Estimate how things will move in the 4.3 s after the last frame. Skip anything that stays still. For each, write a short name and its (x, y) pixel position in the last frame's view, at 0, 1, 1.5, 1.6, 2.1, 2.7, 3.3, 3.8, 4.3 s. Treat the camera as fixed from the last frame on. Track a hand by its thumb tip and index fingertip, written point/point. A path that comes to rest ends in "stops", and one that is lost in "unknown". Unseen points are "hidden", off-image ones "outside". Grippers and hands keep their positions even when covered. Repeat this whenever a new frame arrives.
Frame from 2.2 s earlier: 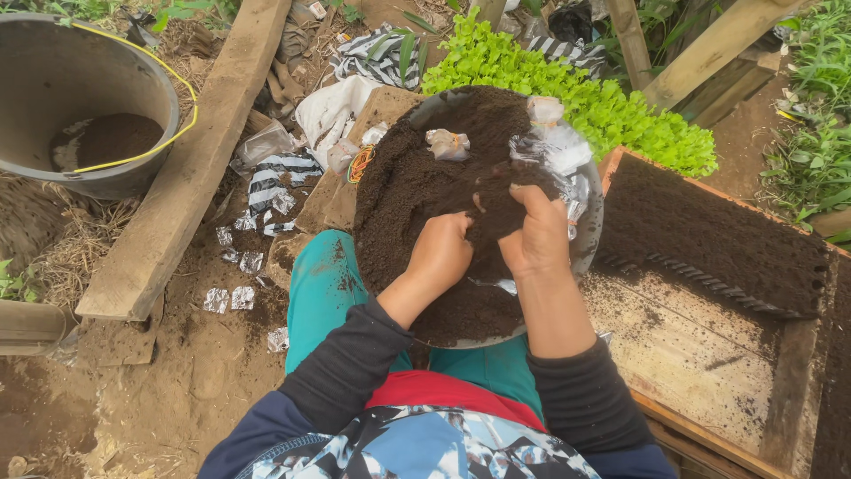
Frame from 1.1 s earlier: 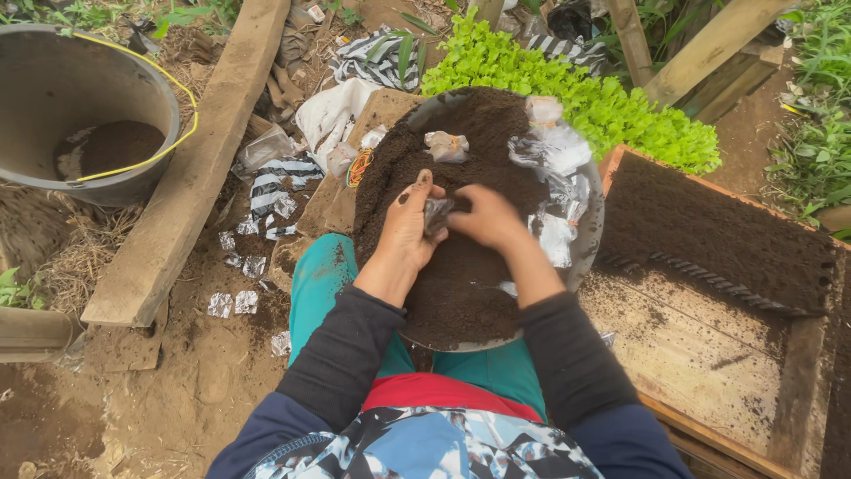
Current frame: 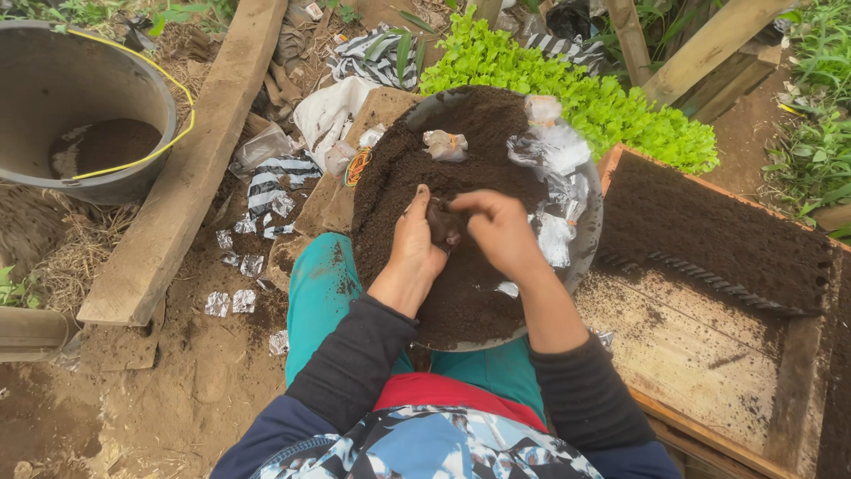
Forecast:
small clear plastic seedling bag: (444, 224) (499, 216) (687, 268) (674, 268) hidden hidden hidden hidden hidden
small clear plastic seedling bag: hidden hidden hidden hidden hidden hidden (531, 267) (509, 261) (500, 264)
left hand: (421, 185)/(436, 204) (457, 181)/(480, 195) (506, 218)/(509, 233) (513, 221)/(510, 236) (511, 227)/(513, 232) (464, 233)/(468, 240) (518, 269)/(521, 264) (504, 250)/(515, 271) (495, 254)/(501, 249)
right hand: (477, 221)/(452, 203) (491, 228)/(512, 208) (680, 273)/(690, 269) (665, 271)/(674, 266) (674, 245)/(680, 237) (566, 245)/(568, 241) (549, 262)/(549, 262) (522, 270)/(520, 267) (520, 296)/(523, 266)

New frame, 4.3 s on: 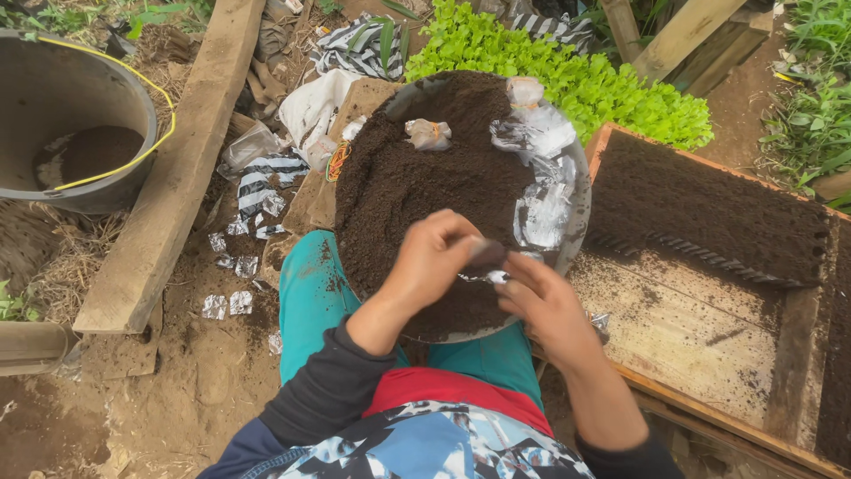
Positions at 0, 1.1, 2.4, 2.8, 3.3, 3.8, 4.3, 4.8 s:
small clear plastic seedling bag: (484, 253) hidden (451, 235) (469, 226) (484, 235) (482, 245) (444, 235) (461, 243)
bunch of clear plastic bags: (541, 216) (449, 195) (413, 148) stops
left hand: (479, 243)/(484, 238) (405, 210)/(413, 197) (444, 214)/(452, 208) (481, 251)/(482, 245) (487, 250)/(487, 231) (470, 225)/(476, 220) (439, 184)/(447, 205) (417, 210)/(462, 222)
right hand: (507, 285)/(510, 253) (484, 205)/(485, 189) (499, 169)/(506, 162) (524, 171)/(535, 160) (517, 221)/(520, 196) (498, 265)/(494, 261) (444, 263)/(451, 229) (493, 184)/(513, 174)

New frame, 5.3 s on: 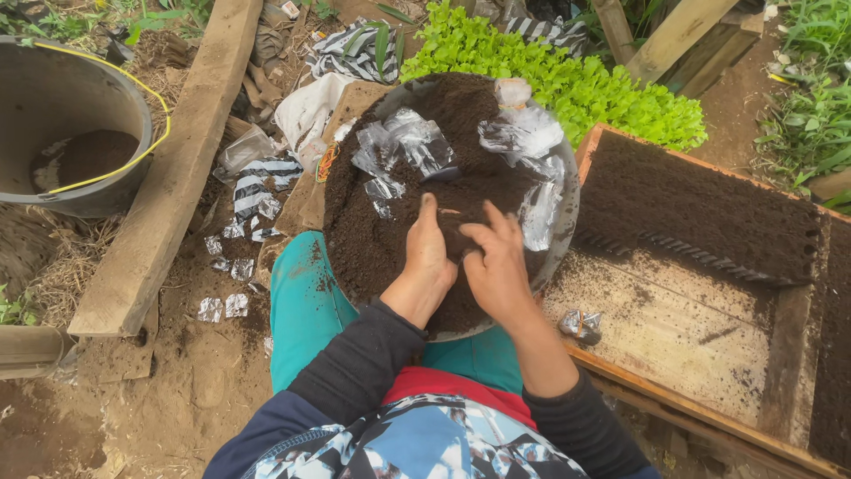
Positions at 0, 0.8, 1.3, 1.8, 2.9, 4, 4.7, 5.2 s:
small clear plastic seedling bag: (455, 237) (446, 233) (463, 224) (669, 247) hidden hidden hidden hidden
small clear plastic seedling bag: hidden hidden hidden hidden (539, 233) (471, 270) (411, 216) (434, 224)
left hand: (426, 194)/(454, 211) (399, 185)/(432, 205) (411, 189)/(455, 203) (478, 212)/(481, 226) (454, 229)/(455, 240) (461, 262)/(464, 260) (401, 210)/(415, 205) (448, 245)/(454, 239)
right hand: (474, 254)/(463, 233) (480, 186)/(496, 172) (457, 234)/(477, 218) (666, 244)/(685, 243) (541, 229)/(549, 226) (474, 277)/(471, 261) (428, 239)/(426, 222) (483, 173)/(491, 163)

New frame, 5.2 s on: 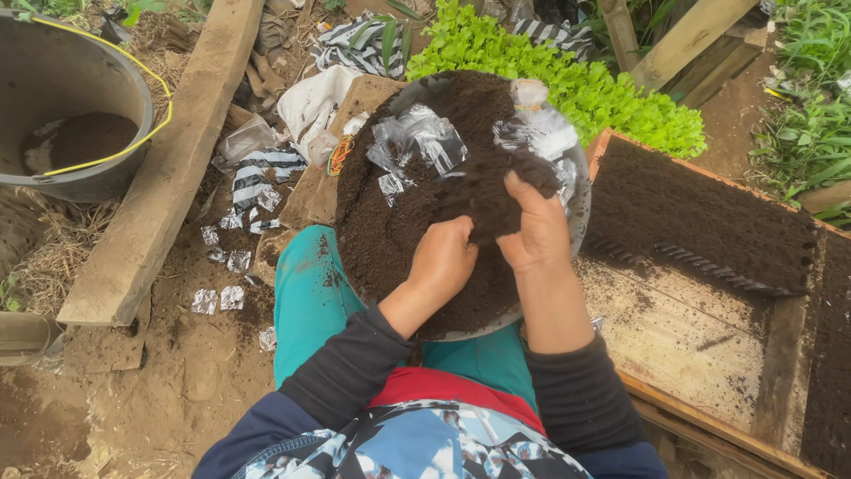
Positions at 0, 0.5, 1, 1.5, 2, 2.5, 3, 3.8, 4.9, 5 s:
small clear plastic seedling bag: (457, 223) (472, 230) (466, 242) (449, 225) (461, 240) (459, 238) (446, 235) (481, 228) hidden hidden
left hand: (467, 244)/(471, 238) (470, 242)/(492, 220) (449, 210)/(457, 224) (445, 179)/(447, 207) (425, 205)/(463, 222) (449, 196)/(455, 214) (434, 186)/(442, 209) (431, 194)/(475, 207) (447, 252)/(444, 246) (444, 249)/(442, 252)
right hand: (506, 173)/(514, 163) (507, 205)/(512, 179) (486, 259)/(481, 249) (445, 267)/(445, 236) (497, 182)/(511, 172) (480, 249)/(463, 227) (443, 254)/(439, 230) (479, 239)/(496, 221) (632, 227)/(634, 227) (577, 227)/(578, 232)

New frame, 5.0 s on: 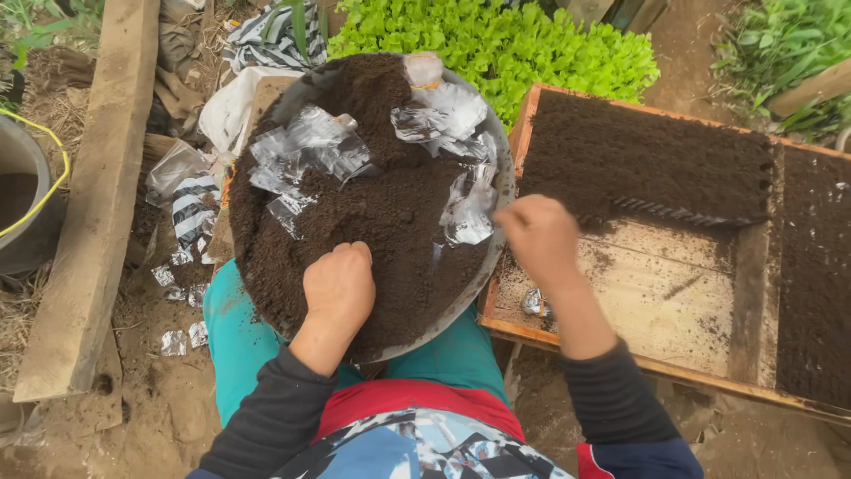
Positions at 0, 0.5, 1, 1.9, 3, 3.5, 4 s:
small clear plastic seedling bag: hidden hidden (409, 288) (388, 280) (317, 270) (350, 262) (379, 255)
left hand: (359, 264)/(357, 268) (398, 237)/(402, 228) (407, 259)/(392, 239) (391, 283)/(378, 238) (313, 255)/(320, 232) (378, 268)/(380, 239) (380, 252)/(397, 249)
right hand: (494, 211)/(497, 216) (486, 237)/(486, 233) (471, 251)/(474, 250) (398, 283)/(399, 276) (389, 207)/(385, 194) (398, 214)/(405, 193) (408, 285)/(389, 281)

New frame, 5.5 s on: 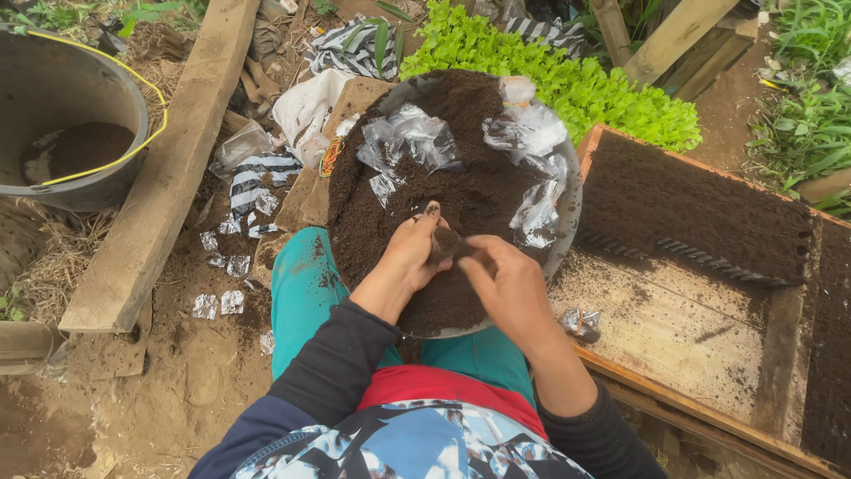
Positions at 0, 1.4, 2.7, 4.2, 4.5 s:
small clear plastic seedling bag: (447, 245) (617, 224) hidden hidden hidden
left hand: (435, 205)/(450, 227) (478, 201)/(486, 208) (423, 234)/(422, 240) (458, 242)/(459, 248) (457, 242)/(450, 263)
right hand: (466, 259)/(467, 243) (616, 234)/(636, 226) (500, 253)/(500, 245) (458, 254)/(459, 248) (462, 253)/(459, 248)

